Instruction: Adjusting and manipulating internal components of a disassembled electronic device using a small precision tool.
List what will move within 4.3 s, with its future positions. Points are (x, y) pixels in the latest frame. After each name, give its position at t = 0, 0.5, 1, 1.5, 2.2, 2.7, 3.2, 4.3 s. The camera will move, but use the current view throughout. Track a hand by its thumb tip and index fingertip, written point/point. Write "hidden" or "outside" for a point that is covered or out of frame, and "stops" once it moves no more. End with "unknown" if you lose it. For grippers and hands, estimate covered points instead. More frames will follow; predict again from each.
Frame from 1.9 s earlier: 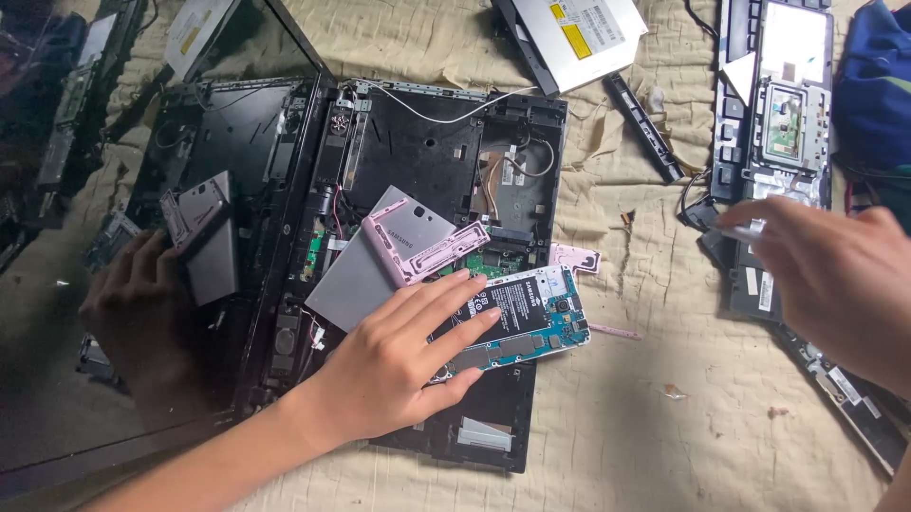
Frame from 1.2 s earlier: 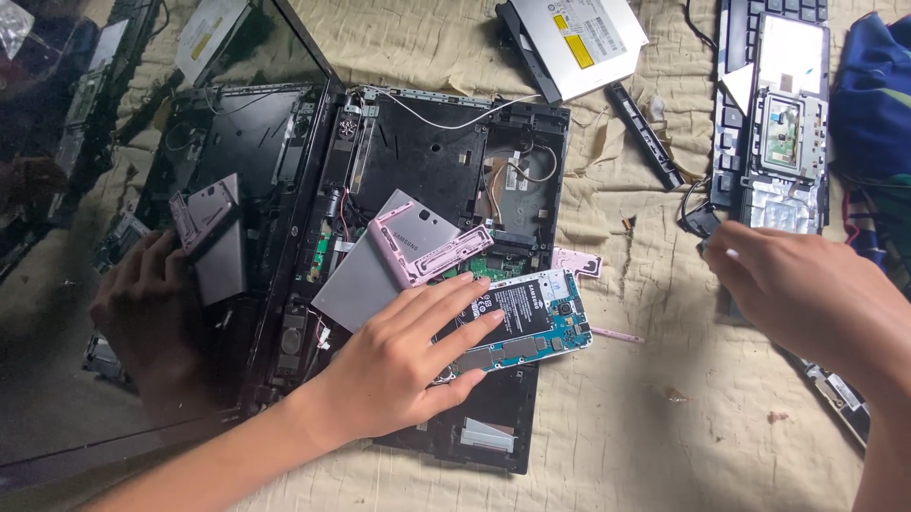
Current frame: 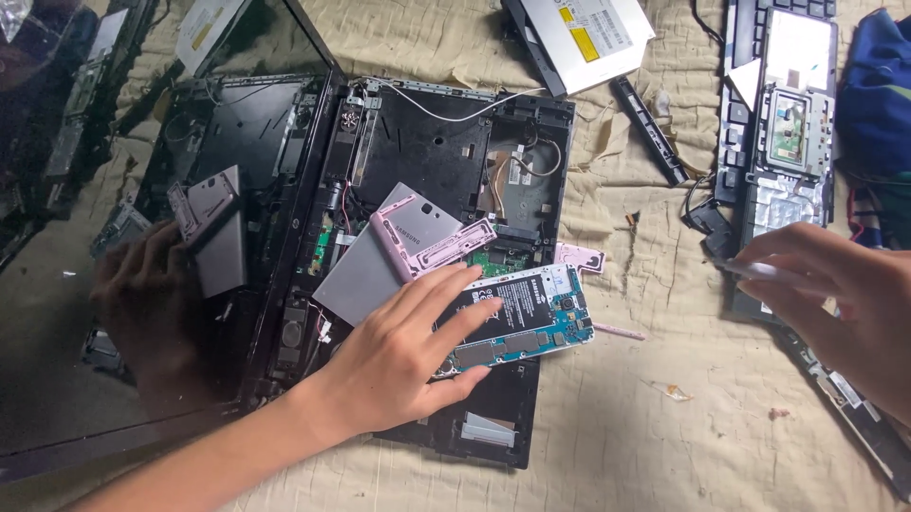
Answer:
opened Samsung phone with exposed battery and blue board: (512, 317) (505, 316) (496, 393) (459, 276) (483, 275) stops
small silver precision screwdriver: (762, 270) (765, 275) (752, 264) (743, 264) (583, 319) (540, 331) (528, 332) hidden
left hand: (486, 368)/(494, 305) (490, 371)/(469, 324) (473, 420)/(492, 340) (477, 343)/(462, 295) (479, 337)/(462, 275) (477, 338)/(462, 270) (477, 337)/(463, 269) (478, 341)/(462, 280)
right hand: (747, 289)/(744, 268) (749, 279)/(746, 279) (730, 272)/(734, 271) (721, 271)/(722, 274) (581, 339)/(605, 345) (548, 342)/(549, 334) (539, 338)/(543, 333) (540, 354)/(503, 325)

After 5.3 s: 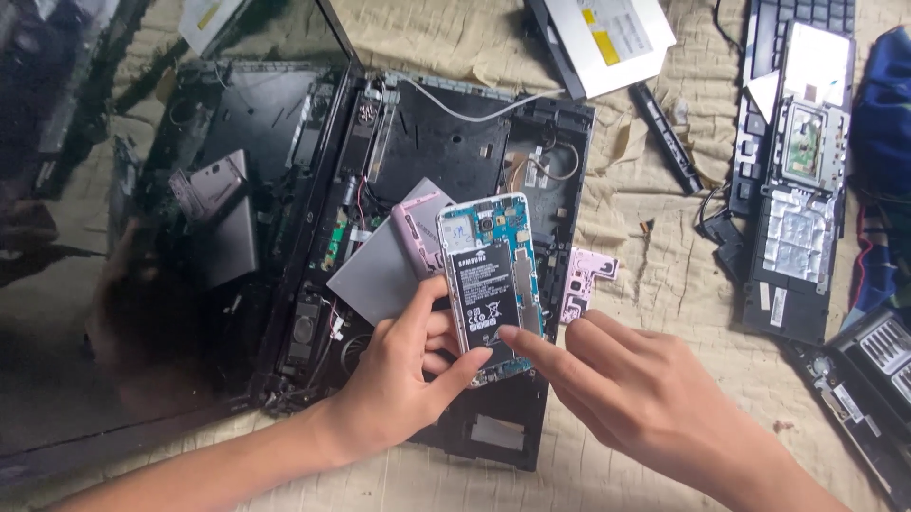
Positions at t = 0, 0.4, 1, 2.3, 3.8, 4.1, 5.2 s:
small silver precision screwdriver: hidden hidden hidden hidden (608, 323) (773, 265) (722, 277)
right hand: (552, 365)/(512, 326) (548, 369)/(523, 337) (555, 370)/(519, 337) (555, 367)/(525, 341) (623, 360)/(622, 341) (799, 257)/(786, 263) (742, 255)/(739, 262)

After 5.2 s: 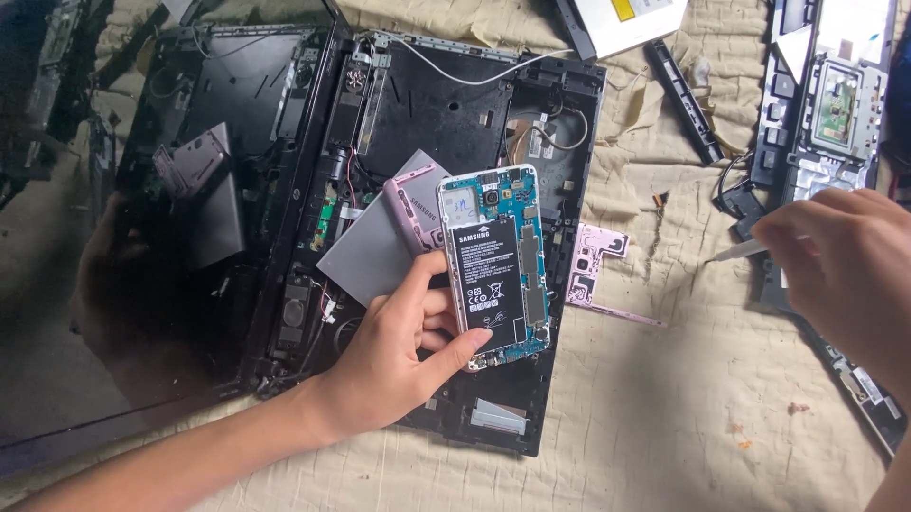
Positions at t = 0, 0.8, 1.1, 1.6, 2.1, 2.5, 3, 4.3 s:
opened Samsung phone with exposed battery and blue board: (494, 267) (499, 271) (498, 272) (501, 273) (500, 273) (496, 273) (499, 274) (495, 296)
small silver precision screwdriver: (740, 250) hidden hidden hidden hidden hidden (757, 270) hidden
left hand: (486, 337)/(473, 270) (489, 339)/(479, 271) (489, 337)/(478, 273) (489, 339)/(480, 277) (489, 338)/(481, 273) (486, 337)/(478, 275) (488, 338)/(482, 276) (464, 318)/(482, 290)
right hand: (764, 226)/(759, 234) (717, 251)/(727, 292) (735, 266)/(722, 275) (786, 282)/(752, 290) (782, 291)/(764, 285) (782, 280)/(771, 298) (756, 284)/(769, 279) (694, 266)/(686, 245)

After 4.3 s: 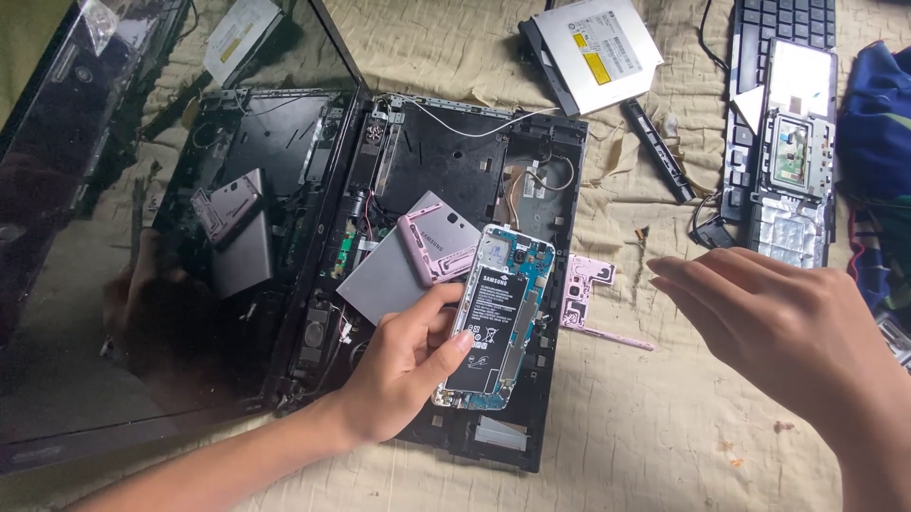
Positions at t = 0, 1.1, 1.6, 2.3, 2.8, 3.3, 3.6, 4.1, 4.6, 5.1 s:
opened Samsung phone with exposed battery and blue board: (495, 319) (492, 324) (492, 329) (490, 332) (486, 315) (478, 293) (477, 290) (481, 295) (479, 288) (480, 281)
small silver precision screwdriver: hidden (677, 288) (680, 300) (713, 299) (697, 304) (703, 317) (698, 314) (698, 316) stops
left hand: (468, 337)/(484, 314) (469, 339)/(482, 317) (467, 342)/(480, 324) (468, 345)/(479, 323) (462, 333)/(482, 303) (485, 371)/(468, 275) (481, 366)/(466, 270) (476, 361)/(470, 269) (474, 373)/(463, 265) (472, 363)/(461, 261)
right hand: (669, 292)/(662, 274) (657, 310)/(672, 269) (671, 316)/(691, 301) (707, 328)/(707, 304) (721, 324)/(682, 291) (693, 330)/(707, 336) (684, 327)/(703, 330) (684, 328)/(708, 332) (683, 332)/(706, 335) (686, 335)/(703, 339)

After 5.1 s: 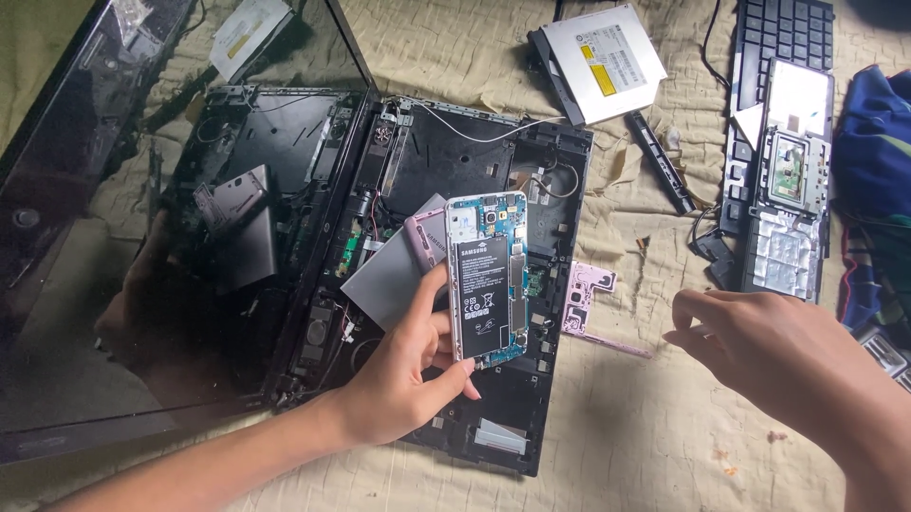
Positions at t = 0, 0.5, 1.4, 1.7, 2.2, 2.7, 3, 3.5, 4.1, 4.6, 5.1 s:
opened Samsung phone with exposed battery and blue board: (487, 282) (486, 282) (494, 277) (501, 279) (503, 282) (508, 340) (501, 323) (521, 343) (511, 345) (539, 352) (529, 349)
small silver precision screwdriver: (696, 329) (697, 329) (696, 329) (695, 329) (662, 288) (662, 283) (662, 286) (626, 299) (605, 289) (645, 282) (657, 279)
left hand: (477, 363)/(469, 262) (485, 369)/(469, 260) (491, 370)/(475, 264) (492, 369)/(477, 262) (485, 368)/(484, 271) (469, 406)/(511, 302) (482, 391)/(496, 273) (474, 384)/(501, 290) (468, 374)/(496, 288) (481, 370)/(499, 282) (482, 367)/(497, 289)
right hand: (686, 342)/(702, 346) (681, 341)/(702, 348) (678, 340)/(705, 350) (679, 340)/(703, 350) (675, 305)/(683, 313) (679, 296)/(685, 311) (681, 301)/(683, 310) (631, 330)/(635, 318) (611, 319)/(592, 270) (647, 306)/(636, 261) (650, 307)/(649, 262)

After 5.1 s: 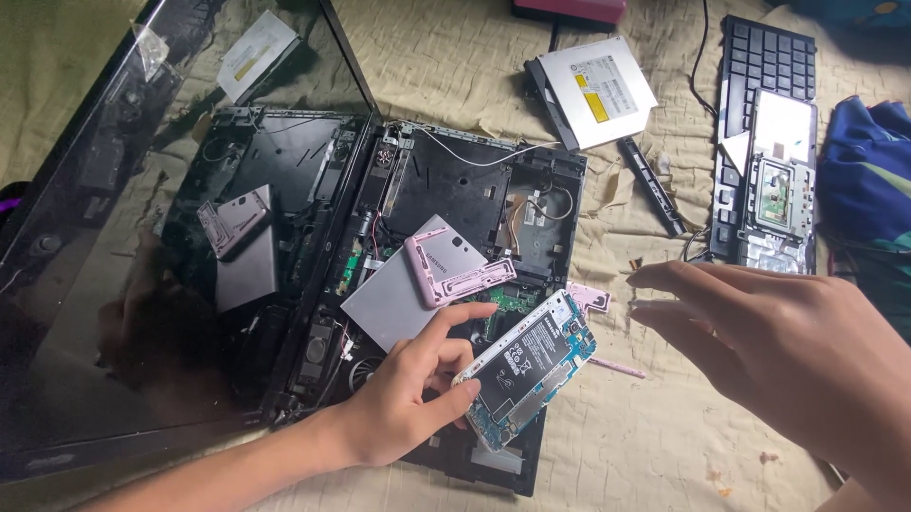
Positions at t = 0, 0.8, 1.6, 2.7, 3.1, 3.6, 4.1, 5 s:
opened Samsung phone with exposed battery and blue board: (525, 368) (525, 369) (524, 369) (507, 365) (510, 368) (509, 365) (511, 363) (521, 365)
small silver precision screwdriver: (648, 302) (668, 295) (666, 295) (626, 325) (649, 357) (599, 334) (593, 340) (647, 338)
left hand: (478, 387)/(494, 309) (476, 379)/(494, 313) (475, 383)/(498, 322) (452, 353)/(463, 306) (454, 355)/(463, 307) (454, 356)/(462, 313) (453, 353)/(463, 313) (461, 362)/(469, 322)
right hand: (642, 328)/(640, 285) (660, 320)/(670, 283) (661, 318)/(663, 285) (625, 349)/(618, 315) (643, 383)/(640, 348) (598, 357)/(603, 336) (593, 363)/(590, 346) (642, 348)/(637, 342)

